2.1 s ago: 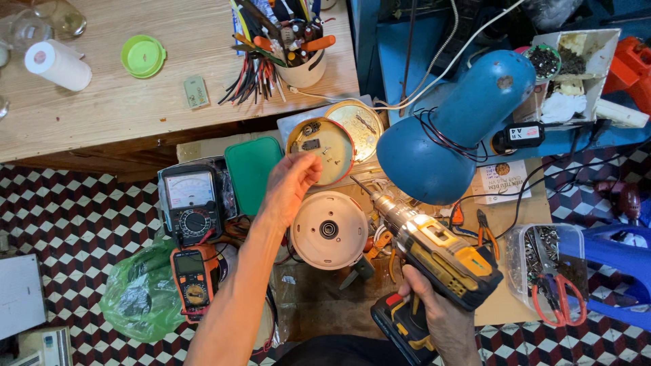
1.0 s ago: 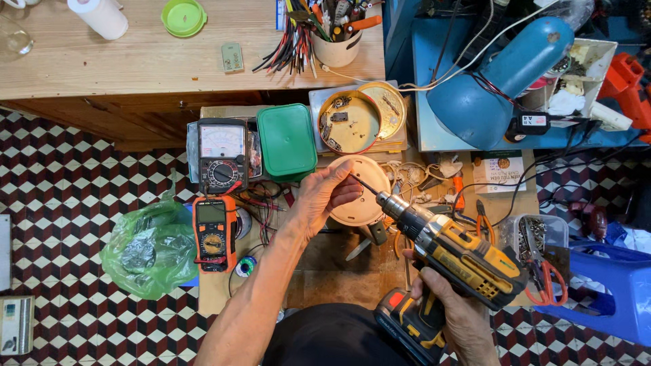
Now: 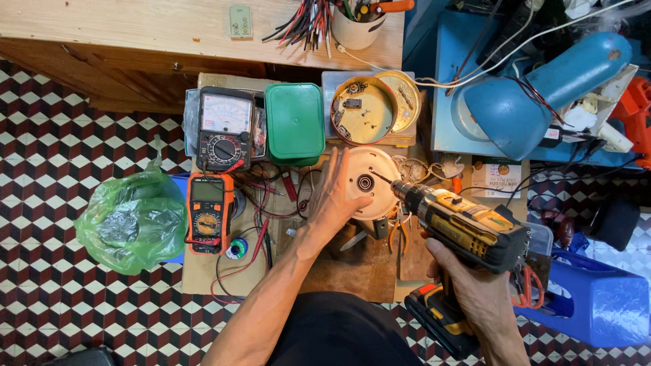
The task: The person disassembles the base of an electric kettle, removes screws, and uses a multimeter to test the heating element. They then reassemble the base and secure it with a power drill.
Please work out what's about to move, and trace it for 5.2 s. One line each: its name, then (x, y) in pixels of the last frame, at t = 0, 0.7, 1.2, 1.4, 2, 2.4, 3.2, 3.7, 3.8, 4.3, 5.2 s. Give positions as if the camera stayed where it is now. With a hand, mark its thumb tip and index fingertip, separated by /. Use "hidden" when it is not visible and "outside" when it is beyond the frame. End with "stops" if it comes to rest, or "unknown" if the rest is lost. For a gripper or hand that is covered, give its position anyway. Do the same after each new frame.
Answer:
yellow and black cordless drill: (460, 236) (454, 233) (453, 208) (445, 184) (442, 181) (439, 180) (476, 229) (461, 276) (466, 276) (476, 273) (463, 270)
small dark screw: hidden hidden hidden hidden hidden hidden hidden hidden hidden (350, 113) (346, 184)
left hand: (369, 204)/(342, 148) (373, 206)/(346, 151) (377, 205)/(350, 151) (379, 206)/(352, 153) (380, 212)/(355, 158) (379, 210)/(354, 157) (350, 148)/(347, 132) (353, 131)/(349, 130) (351, 127)/(348, 129) (349, 106)/(344, 100) (337, 177)/(345, 182)
right hand: (432, 243)/(433, 231) (427, 240)/(432, 235) (420, 220)/(427, 196) (407, 198)/(408, 173) (407, 206)/(405, 171) (406, 210)/(399, 169) (443, 241)/(449, 234) (434, 283)/(439, 270) (436, 284)/(439, 273) (446, 278)/(451, 258) (428, 285)/(433, 261)

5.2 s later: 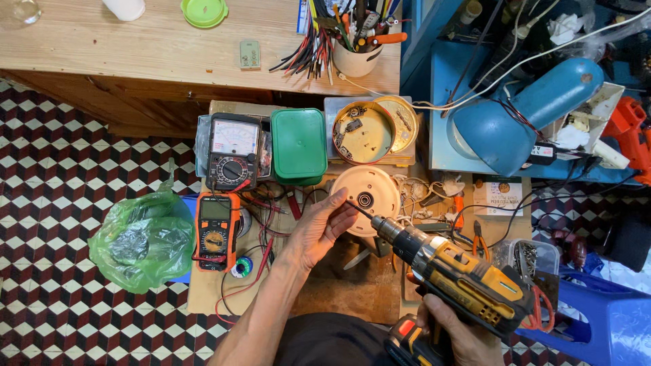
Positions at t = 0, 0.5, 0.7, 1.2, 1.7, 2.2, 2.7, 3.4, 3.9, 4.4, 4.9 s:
yellow and black cordless drill: (463, 283) (434, 264) (427, 240) (422, 225) (400, 198) (385, 187) (388, 187) (366, 214) (525, 277) (463, 251) (484, 280)
beige electric kettle: (365, 203) (365, 203) (365, 203) (365, 203) (365, 203) (365, 203) (365, 203) (365, 203) (355, 197) (318, 176) (308, 223)
small dark screw: (347, 200) (363, 197) (361, 197) (362, 198) (352, 198) (353, 196) hidden hidden hidden hidden hidden
left hand: (338, 193)/(347, 198) (362, 204)/(370, 197) (366, 204)/(370, 193) (365, 206)/(371, 195) (350, 212)/(334, 192) (372, 222)/(341, 179) (375, 221)/(344, 177) (364, 212)/(333, 170) (346, 226)/(315, 214) (320, 206)/(306, 208) (255, 235)/(259, 239)
right hand: (428, 298)/(433, 274) (412, 276)/(420, 252) (408, 256)/(417, 242) (410, 246)/(419, 230) (399, 226)/(398, 203) (392, 217)/(395, 198) (399, 214)/(402, 196) (384, 218)/(369, 169) (479, 268)/(477, 266) (430, 256)/(436, 251) (382, 227)/(368, 223)

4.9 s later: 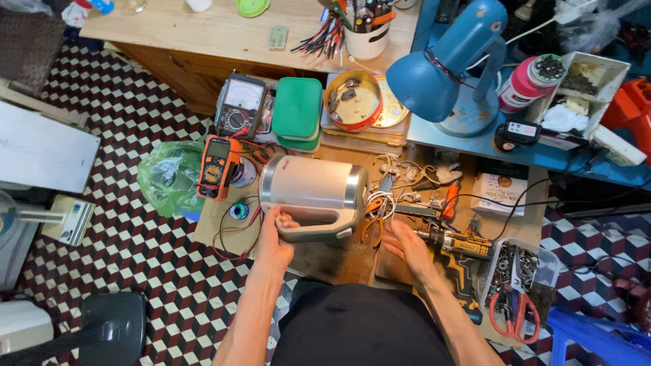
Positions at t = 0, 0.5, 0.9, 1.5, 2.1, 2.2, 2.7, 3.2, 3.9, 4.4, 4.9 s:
beige electric kettle: (313, 193) (302, 210) (307, 219) (316, 223) (313, 233) (314, 234) (309, 236) (308, 232) (319, 240) (302, 231) (290, 205)
left hand: (278, 206)/(281, 211) (331, 246)/(340, 249) (348, 269)/(351, 257) (314, 209)/(310, 183) (327, 240)/(297, 200) (328, 244)/(298, 205) (331, 265)/(307, 228) (333, 260)/(312, 227) (340, 243)/(328, 202) (320, 256)/(297, 200) (289, 208)/(256, 170)
right hand: (398, 223)/(388, 220) (344, 191)/(330, 187) (376, 230)/(360, 229) (344, 267)/(344, 251) (377, 262)/(366, 252) (373, 267)/(369, 253) (349, 283)/(368, 256) (358, 274)/(364, 254) (356, 279)/(361, 259) (348, 259)/(354, 238) (348, 248)/(345, 229)

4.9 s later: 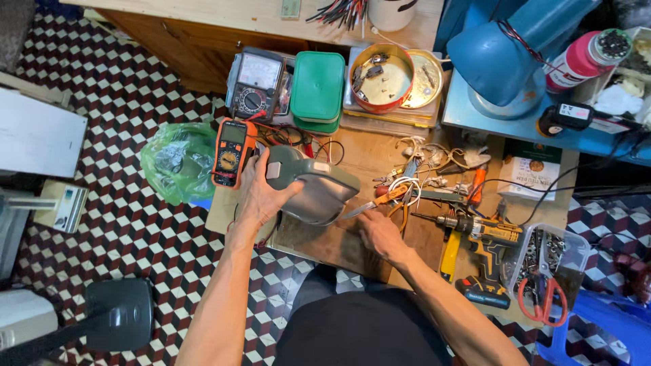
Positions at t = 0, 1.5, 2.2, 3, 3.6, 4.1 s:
beige electric kettle: (308, 187) (383, 171) (379, 193) (365, 214) (393, 182) (392, 188)
left hand: (301, 189)/(264, 149) (375, 170)/(371, 162) (411, 215)/(404, 206) (368, 211)/(366, 196) (376, 215)/(363, 190) (328, 189)/(321, 175)
right hand: (359, 228)/(355, 209) (391, 177)/(399, 184) (407, 166)/(412, 177) (397, 227)/(413, 210) (433, 195)/(433, 196) (445, 210)/(448, 210)

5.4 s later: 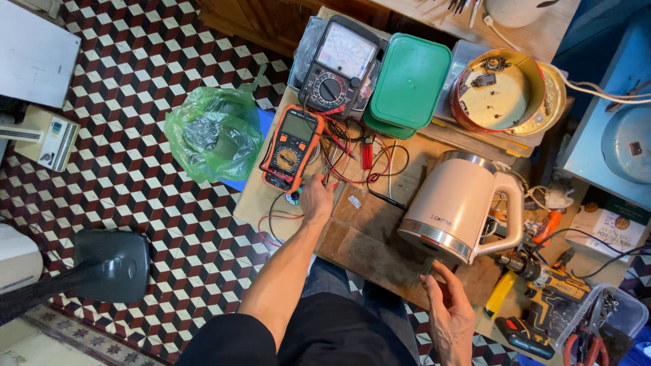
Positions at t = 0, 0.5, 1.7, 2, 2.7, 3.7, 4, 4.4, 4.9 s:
beige electric kettle: (455, 206) (455, 206) (455, 206) (455, 206) (455, 206) (455, 206) (455, 206) (450, 219) (429, 287)
red multimeter probe: hidden (328, 194) (316, 197) (423, 226) (445, 310) outside (552, 328) (530, 280) (530, 280)
black multimeter probe: (324, 212) (324, 212) (324, 212) (411, 236) (417, 268) (385, 261) (359, 189) hidden hidden
left hand: (333, 181)/(323, 174) (328, 204)/(318, 199) (307, 230)/(301, 227) (380, 327)/(375, 317) (430, 254)/(438, 261) (404, 273)/(399, 263) (368, 207)/(365, 197) (388, 212)/(388, 196) (370, 250)/(376, 236)
right hand: (431, 283)/(435, 266) (415, 279)/(417, 264) (344, 240)/(340, 246) (424, 223)/(394, 215) (418, 312)/(401, 308) outside/(520, 341) (500, 271)/(489, 268) (468, 224)/(463, 221) (464, 235)/(453, 234)

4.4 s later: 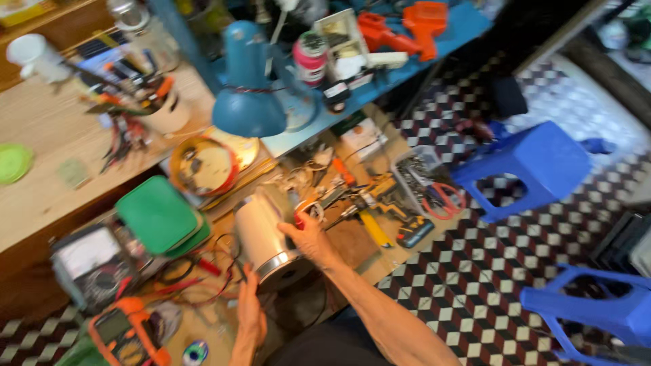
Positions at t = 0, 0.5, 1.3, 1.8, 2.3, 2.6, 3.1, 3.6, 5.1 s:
beige electric kettle: (270, 234) (286, 286) (277, 262) (274, 269) (213, 276) stops
red multimeter probe: (300, 221) (300, 221) (302, 196) (301, 202) (353, 248) (329, 269) (303, 317) (376, 263) (308, 256)
black multimeter probe: hidden hidden (225, 328) (233, 276) (252, 277) (254, 278) (249, 256) (247, 254) (253, 266)
left hand: (251, 272)/(249, 261) (253, 310)/(260, 294) (218, 357)/(231, 335) (256, 284)/(246, 279) (227, 289)/(246, 276) (223, 284)/(244, 275) (216, 263)/(233, 256) (219, 262)/(235, 254) (241, 269)/(257, 261)
right hand: (280, 224)/(284, 223) (283, 232)/(284, 237) (285, 202)/(296, 208) (289, 202)/(294, 213) (363, 234)/(353, 220) (331, 273)/(330, 257) (323, 314)/(311, 300) (361, 276)/(363, 272) (291, 256)/(291, 247)

